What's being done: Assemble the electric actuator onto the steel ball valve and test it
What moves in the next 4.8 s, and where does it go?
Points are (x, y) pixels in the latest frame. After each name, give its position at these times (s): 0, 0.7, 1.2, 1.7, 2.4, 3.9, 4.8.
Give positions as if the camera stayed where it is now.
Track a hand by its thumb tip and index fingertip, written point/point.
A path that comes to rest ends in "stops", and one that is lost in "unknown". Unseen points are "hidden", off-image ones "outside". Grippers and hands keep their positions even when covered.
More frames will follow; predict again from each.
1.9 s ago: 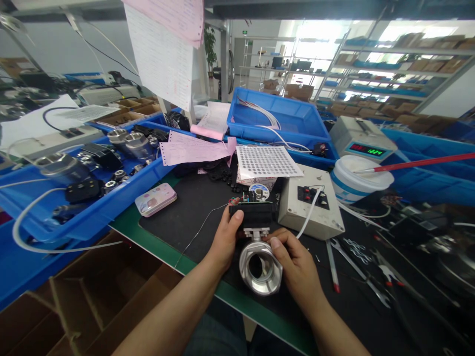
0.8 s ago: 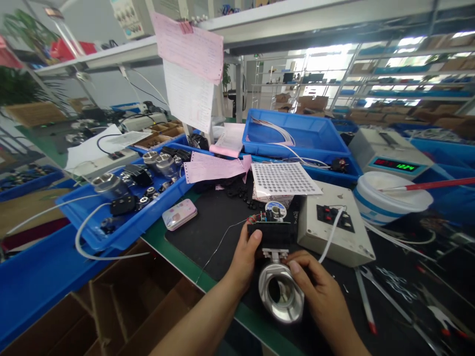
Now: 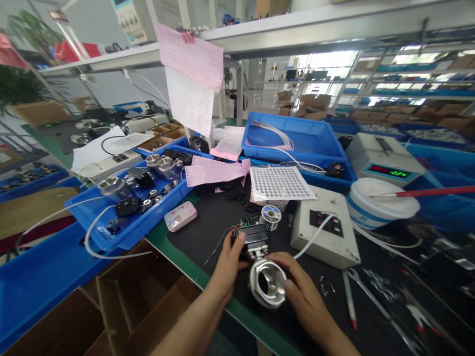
steel ball valve with black actuator: (260, 263) (256, 257) (251, 247) stops
left hand: (244, 231)/(244, 227) (242, 230)/(243, 229) (227, 229)/(225, 220) (332, 281)/(342, 268) (322, 254)/(315, 226) (341, 290)/(353, 284) (342, 290)/(356, 290)
right hand: (283, 279)/(267, 262) (262, 298)/(259, 257) (278, 275)/(274, 252) (325, 230)/(327, 216) (316, 225)/(318, 215) (331, 233)/(330, 236) (324, 225)/(329, 236)

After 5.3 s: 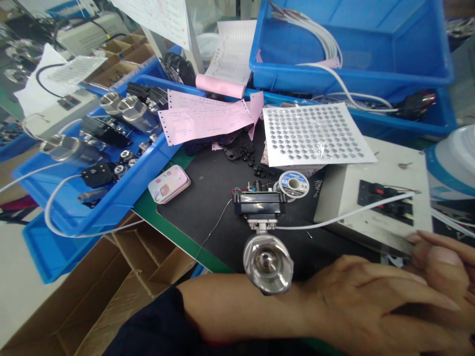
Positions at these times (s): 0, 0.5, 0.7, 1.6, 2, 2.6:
left hand: (431, 344)/(446, 335) (424, 341)/(447, 335) (426, 340)/(447, 334) (424, 341)/(446, 333) (429, 343)/(452, 334) (432, 341)/outside
right hand: (433, 247)/(410, 242) (427, 247)/(406, 233) (433, 246)/(410, 238) (424, 237)/(415, 244) (429, 239)/(412, 241) (449, 250)/(427, 234)

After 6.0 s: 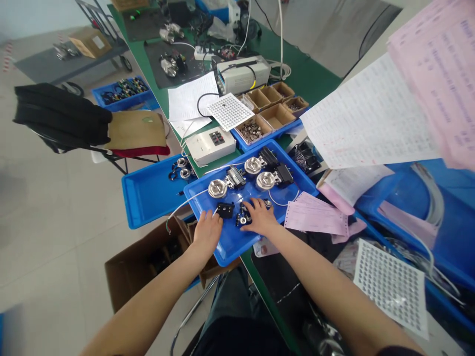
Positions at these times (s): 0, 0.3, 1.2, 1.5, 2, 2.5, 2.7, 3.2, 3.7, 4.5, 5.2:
bunch of small metal valve fittings: (244, 216) (239, 214) (245, 221) (245, 219) (247, 226) (244, 223) (242, 223) (215, 226) (237, 219) (236, 232) (239, 232)
left hand: (218, 223)/(225, 227) (223, 232)/(229, 230) (238, 214)/(239, 217) (239, 217)/(239, 215) (241, 222)/(249, 210) (242, 207)/(255, 205) (240, 209)/(251, 210) (207, 218)/(213, 214) (226, 208)/(233, 206) (226, 213)/(233, 211) (232, 213)/(241, 209)
right hand: (242, 228)/(243, 202) (241, 217)/(236, 205) (249, 215)/(245, 209) (250, 210)/(247, 206) (260, 219)/(255, 216) (255, 227)/(247, 223) (254, 227)/(245, 220) (242, 231)/(241, 219) (246, 236)/(238, 227) (237, 256)/(236, 236) outside/(361, 336)

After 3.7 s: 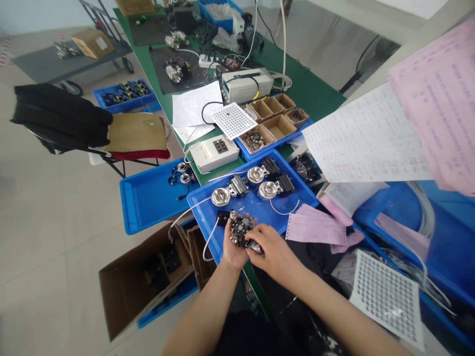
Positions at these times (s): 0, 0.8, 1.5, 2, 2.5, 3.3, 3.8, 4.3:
steel ball valve with black actuator: (331, 349) (331, 349) (331, 349) (338, 353) (335, 348) (251, 221) (248, 227) (248, 230)
bunch of small metal valve fittings: (241, 229) (240, 243) (248, 246) (257, 260) (242, 268) (179, 307) (185, 307) hidden
left hand: (232, 219)/(239, 217) (231, 225)/(239, 223) (239, 226)/(248, 222) (248, 238)/(259, 227) (230, 246)/(246, 230) (166, 282)/(175, 263) (172, 283)/(185, 258) unknown
right hand: (253, 249)/(245, 239) (245, 269)/(243, 250) outside/(363, 350) outside/(337, 354) outside/(337, 336) (239, 233)/(253, 226) (236, 239)/(248, 229) (207, 239)/(211, 233)

